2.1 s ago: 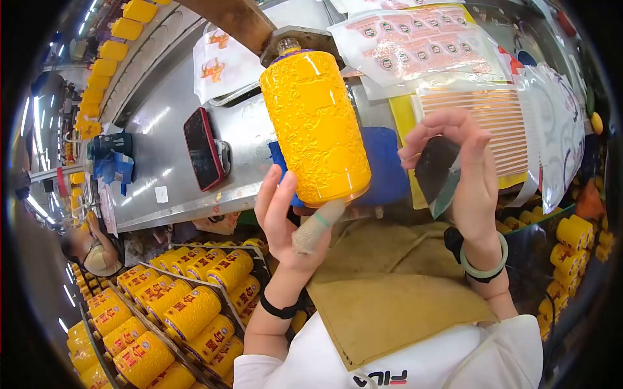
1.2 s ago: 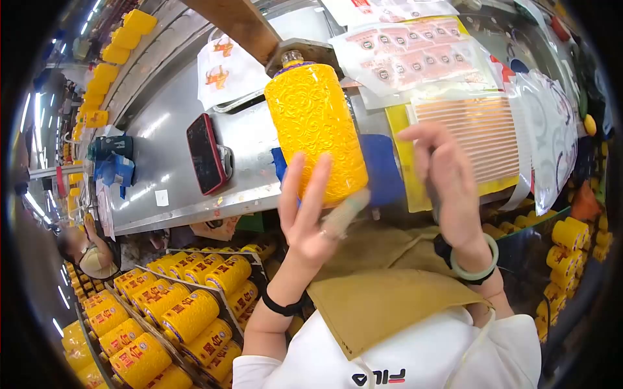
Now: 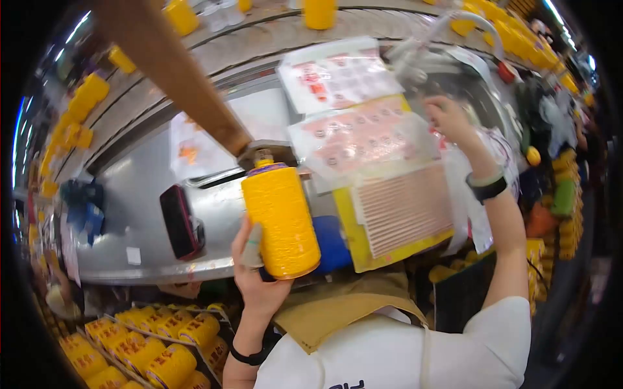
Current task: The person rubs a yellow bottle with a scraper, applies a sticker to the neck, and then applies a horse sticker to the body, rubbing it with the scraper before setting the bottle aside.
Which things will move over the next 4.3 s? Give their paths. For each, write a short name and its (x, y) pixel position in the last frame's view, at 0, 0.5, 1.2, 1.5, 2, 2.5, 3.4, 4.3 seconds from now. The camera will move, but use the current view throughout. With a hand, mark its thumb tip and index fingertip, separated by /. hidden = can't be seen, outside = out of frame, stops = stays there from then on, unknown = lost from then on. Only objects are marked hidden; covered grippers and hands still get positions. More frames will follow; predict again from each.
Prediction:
horse sticker: (191, 123) (191, 123) (191, 123) (194, 120) (203, 123) (213, 126) (234, 119) (285, 152)
horse sticker: (188, 154) (188, 154) (188, 154) (188, 154) (188, 154) (217, 152) (223, 149) (223, 149)
left hand: (303, 257)/(261, 221) (295, 259)/(260, 223) (285, 259)/(259, 224) (291, 258)/(263, 225) stops
right hand: (428, 106)/(422, 106) (418, 84)/(417, 85) (208, 145)/(185, 159) (226, 133)/(203, 144) (235, 125)/(220, 134) (232, 143)/(216, 154) (238, 128)/(232, 122) (303, 149)/(296, 145)

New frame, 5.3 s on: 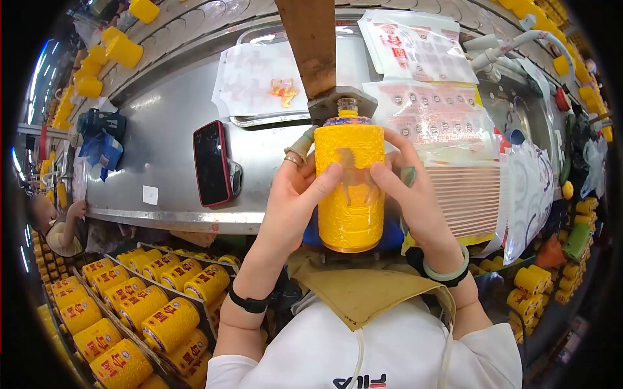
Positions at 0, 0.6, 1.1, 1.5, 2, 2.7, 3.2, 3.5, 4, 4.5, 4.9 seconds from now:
left hand: (340, 168)/(324, 132) (340, 166)/(325, 132) (340, 166)/(325, 132) (308, 161)/(319, 140) (346, 197)/(319, 144) stops
right hand: (370, 168)/(378, 135) (372, 170)/(378, 134) (373, 173)/(376, 134) (380, 164)/(377, 135) (376, 166)/(374, 135) (381, 163)/(375, 135) (370, 170)/(374, 135) (370, 169)/(374, 134) (370, 172)/(374, 134) stops

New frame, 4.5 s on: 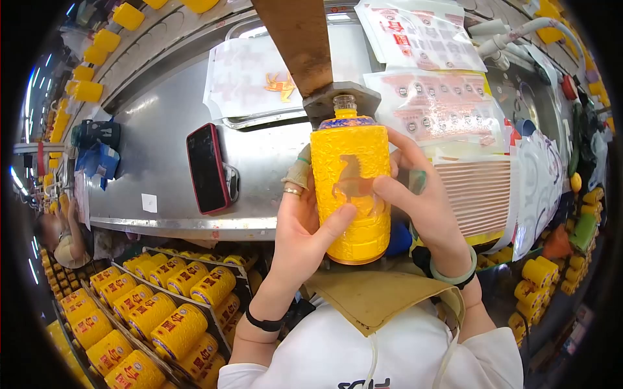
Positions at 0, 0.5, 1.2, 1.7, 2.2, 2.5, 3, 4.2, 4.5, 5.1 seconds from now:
black and green scraper: (417, 182) (417, 181) (416, 182) (395, 123) (381, 141) (422, 148) (407, 166) (388, 189) (343, 185) (386, 183)
left hand: (353, 207)/(317, 147) (347, 192)/(315, 138) (348, 187)/(318, 139) (349, 186)/(320, 139) (323, 181)/(315, 141) (328, 177)/(315, 134) unknown
right hand: (372, 183)/(377, 133) (371, 182)/(378, 132) (372, 180)/(379, 133) (413, 133)/(385, 104) (405, 137)/(386, 112) (399, 156)/(397, 124) (366, 176)/(377, 129) (401, 173)/(388, 145) (369, 155)/(335, 123) (391, 241)/(374, 228)

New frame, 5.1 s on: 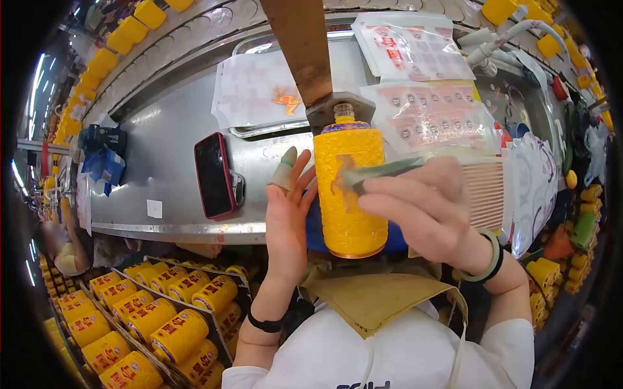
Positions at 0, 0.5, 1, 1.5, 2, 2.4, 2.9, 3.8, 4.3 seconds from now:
black and green scraper: (380, 174) (408, 172) (410, 174) (407, 164) (400, 164) (402, 163) (394, 153) (400, 196) (407, 185)
left hand: (263, 185)/(292, 150) (357, 243)/(321, 177) (401, 255)/(377, 184) (338, 192)/(311, 148) (338, 179)/(331, 148) (339, 183)/(322, 145) (362, 189)/(319, 139) (365, 285)/(319, 175) (383, 257)/(332, 179)
right hand: (388, 228)/(370, 212) (410, 161)/(407, 140) (420, 162)/(416, 145) (371, 171)/(380, 141) (358, 177)/(375, 131) (358, 175)/(376, 134) (381, 150)/(381, 115) (407, 206)/(406, 190) (409, 176)/(407, 158)

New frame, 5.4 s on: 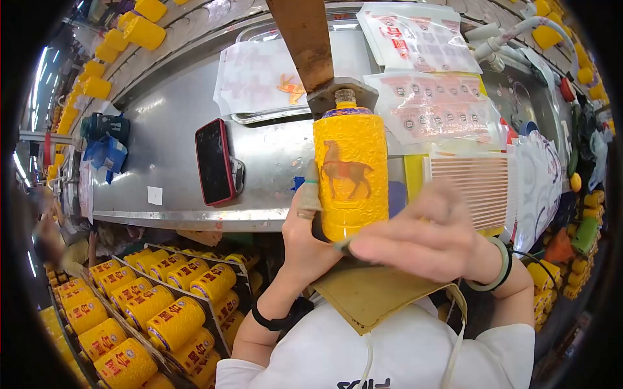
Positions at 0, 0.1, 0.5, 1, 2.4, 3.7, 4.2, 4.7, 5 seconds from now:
black and green scraper: (347, 246) (380, 172) (371, 133) (369, 99) (420, 166) (404, 178) stops
horse sticker: (346, 170) (352, 169) (366, 169) (365, 168) (347, 172) stops
left hand: (365, 225)/(321, 167) (370, 230)/(326, 172) (372, 234)/(313, 165) (376, 235)/(303, 162) (372, 235)/(347, 162) (354, 230)/(341, 180) (356, 228)/(349, 186) (366, 233)/(346, 176) (362, 229)/(358, 176)
right hand: (388, 244)/(370, 234) (398, 215)/(385, 198) (383, 151)/(377, 120) (379, 127)/(366, 113) (424, 157)/(425, 137) (413, 165)/(410, 146) (411, 165)/(407, 146) stops

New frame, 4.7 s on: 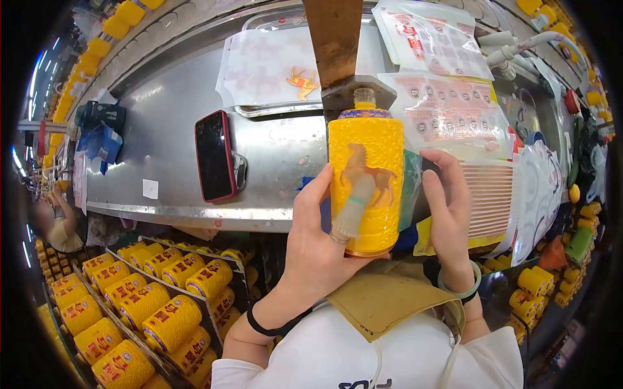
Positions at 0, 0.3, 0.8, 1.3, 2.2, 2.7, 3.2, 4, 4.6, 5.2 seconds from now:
black and green scraper: (417, 187) (416, 188) (430, 177) (378, 181) (498, 150) (504, 119) (528, 109) (530, 110) (533, 111) (421, 228)
horse sticker: (367, 175) (366, 175) (362, 176) (362, 176) (363, 174) (367, 173) (364, 174) (355, 180) (362, 179) (374, 174)
left hand: (377, 240)/(364, 182) (373, 235)/(375, 182) (369, 224)/(364, 182) (366, 231)/(328, 172) (371, 231)/(328, 170) (370, 230)/(334, 170) (367, 230)/(333, 173) (351, 216)/(334, 176) (365, 220)/(339, 175) (380, 248)/(332, 168)
right hand: (426, 174)/(422, 153) (424, 174)/(420, 152) (436, 170)/(432, 146) (393, 174)/(386, 141) (489, 148)/(489, 138) (506, 125)/(492, 106) (520, 104)/(519, 99) (526, 115)/(529, 111) (524, 109)/(527, 106) (391, 226)/(398, 218)

